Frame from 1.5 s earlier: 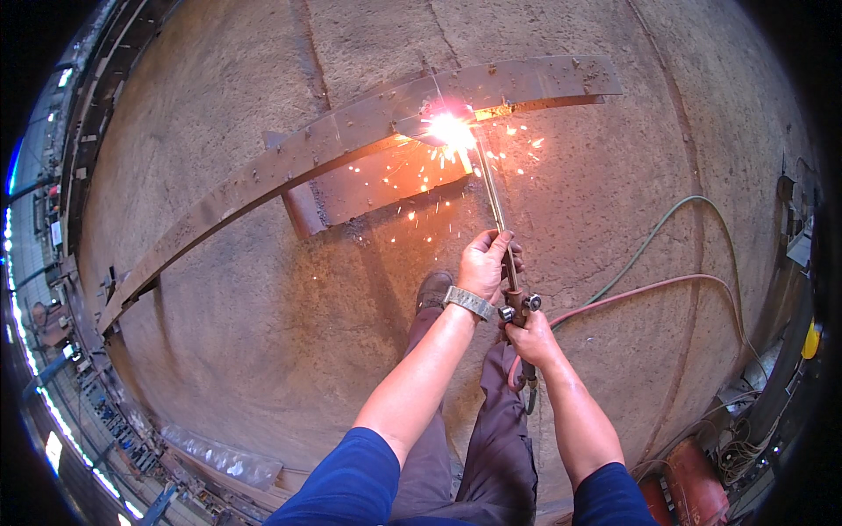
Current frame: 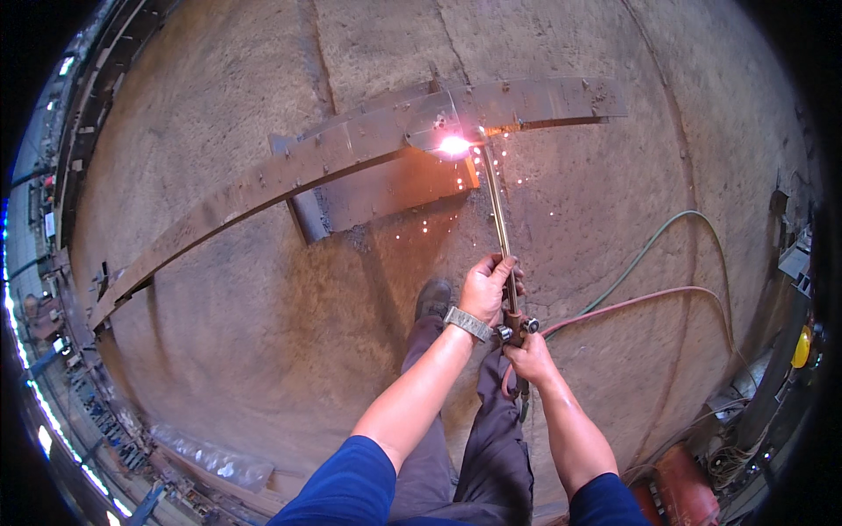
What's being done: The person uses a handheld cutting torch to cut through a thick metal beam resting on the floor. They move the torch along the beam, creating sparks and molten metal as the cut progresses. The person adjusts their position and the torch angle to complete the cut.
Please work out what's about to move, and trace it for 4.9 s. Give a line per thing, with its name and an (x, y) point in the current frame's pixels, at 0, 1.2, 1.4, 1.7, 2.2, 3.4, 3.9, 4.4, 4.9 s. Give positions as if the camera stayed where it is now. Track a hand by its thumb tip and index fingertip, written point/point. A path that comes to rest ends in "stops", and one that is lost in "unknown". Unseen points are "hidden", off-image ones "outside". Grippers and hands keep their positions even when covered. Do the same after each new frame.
left hand: (511, 258)/(512, 262) (492, 267)/(496, 271) (499, 264)/(502, 268) (508, 260)/(511, 265) stops
right hand: (507, 345)/(504, 340) (493, 354)/(490, 331) (494, 352)/(492, 329) (498, 347)/(497, 337) stops

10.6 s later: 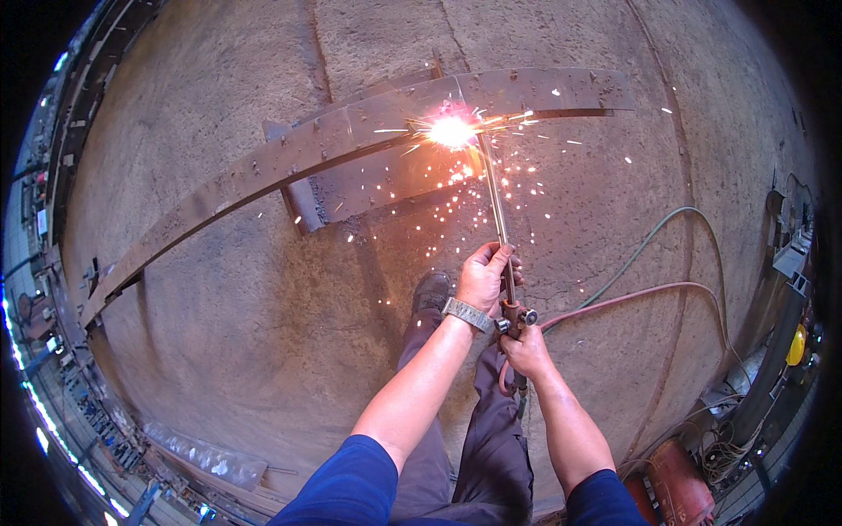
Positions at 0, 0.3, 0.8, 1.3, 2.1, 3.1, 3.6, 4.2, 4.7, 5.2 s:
right hand: (504, 336)/(503, 326) (505, 336)/(502, 324) (507, 337)/(504, 308) (506, 338)/(502, 316) (505, 337)/(503, 325) (504, 337)/(503, 330) (506, 336)/(502, 324) (506, 337)/(502, 324) (505, 338)/(502, 326) (508, 344)/(507, 336)

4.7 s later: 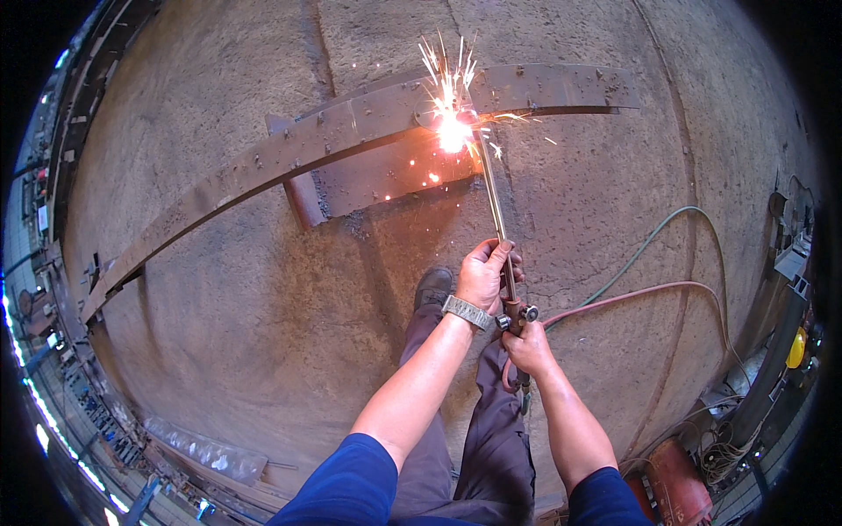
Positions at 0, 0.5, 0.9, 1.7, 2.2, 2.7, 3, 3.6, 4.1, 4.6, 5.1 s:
gas cutting torch: (504, 242) (509, 245) (525, 249) (507, 249) (494, 249) (512, 248) (546, 247) (596, 229) (590, 229) (554, 262) (512, 283)
left hand: (505, 241)/(511, 245) (513, 245)/(516, 250) (526, 251)/(530, 256) (508, 252)/(514, 255) (493, 250)/(501, 255) (512, 249)/(516, 255) (539, 254)/(548, 252) (462, 381)/(443, 363) (460, 384)/(451, 370) (443, 395)/(437, 378) (437, 409)/(429, 392)
right hand: (506, 335)/(503, 322) (509, 340)/(508, 332) (512, 341)/(512, 339) (507, 348)/(507, 319) (497, 346)/(496, 319) (507, 352)/(504, 329) (544, 349)/(539, 321) (585, 314)/(583, 284) (586, 319)/(583, 282) (562, 347)/(555, 317) (522, 361)/(517, 338)

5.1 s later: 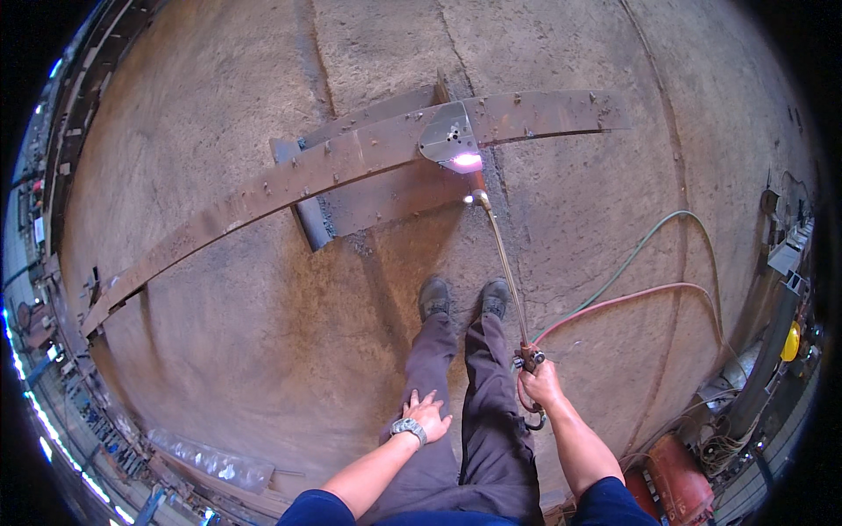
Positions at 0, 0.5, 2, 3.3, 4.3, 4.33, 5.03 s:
gas cutting torch: (516, 300) (527, 288) (519, 281) (490, 266) (505, 260) (505, 260) (519, 289)
small triangular steel plate with holes: (450, 138) (450, 138) (450, 138) (433, 123) (428, 119) (430, 118) (417, 105)
left hand: (449, 417)/(440, 401) (494, 337)/(489, 325) (520, 271)/(524, 273) (490, 260)/(496, 263) (508, 251)/(508, 261) (506, 249)/(507, 260) (521, 275)/(521, 285)
right hand: (527, 372)/(521, 350) (533, 363)/(523, 338) (533, 363)/(517, 337) (510, 347)/(506, 340) (534, 344)/(513, 325) (532, 343)/(511, 324) (539, 370)/(519, 349)

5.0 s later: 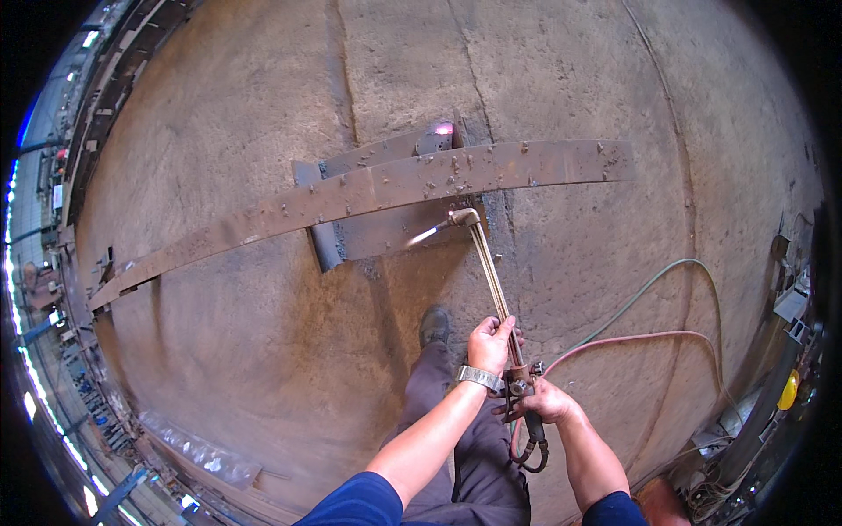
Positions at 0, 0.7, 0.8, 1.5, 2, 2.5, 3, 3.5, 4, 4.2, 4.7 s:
gas cutting torch: (508, 329) (607, 301) (607, 295) (577, 229) (543, 297) (489, 319) (465, 253) (454, 220) (454, 222) (458, 235) (457, 274)
small triangular steel plate with holes: (435, 138) (435, 138) (435, 138) (435, 138) (435, 138) (435, 138) (435, 138) (435, 138) (429, 144) (424, 154) (410, 212)
left hand: (510, 316)/(511, 325) (482, 417)/(480, 408) (476, 426)/(475, 417) (460, 410)/(464, 406) (438, 394)/(443, 390) (449, 408)/(449, 405) (431, 317)/(437, 317) (434, 290)/(437, 292) (451, 301)/(457, 311) (456, 319)/(460, 331) (462, 356)/(461, 367)
right hand: (518, 407)/(503, 385) (564, 389)/(573, 346) (561, 385)/(572, 342) (544, 327)/(550, 297) (518, 385)/(522, 364) (490, 366)/(492, 356) (461, 280)/(464, 280) (448, 238)/(450, 239) (449, 238)/(449, 240) (450, 260)/(451, 261) (453, 304)/(454, 306)

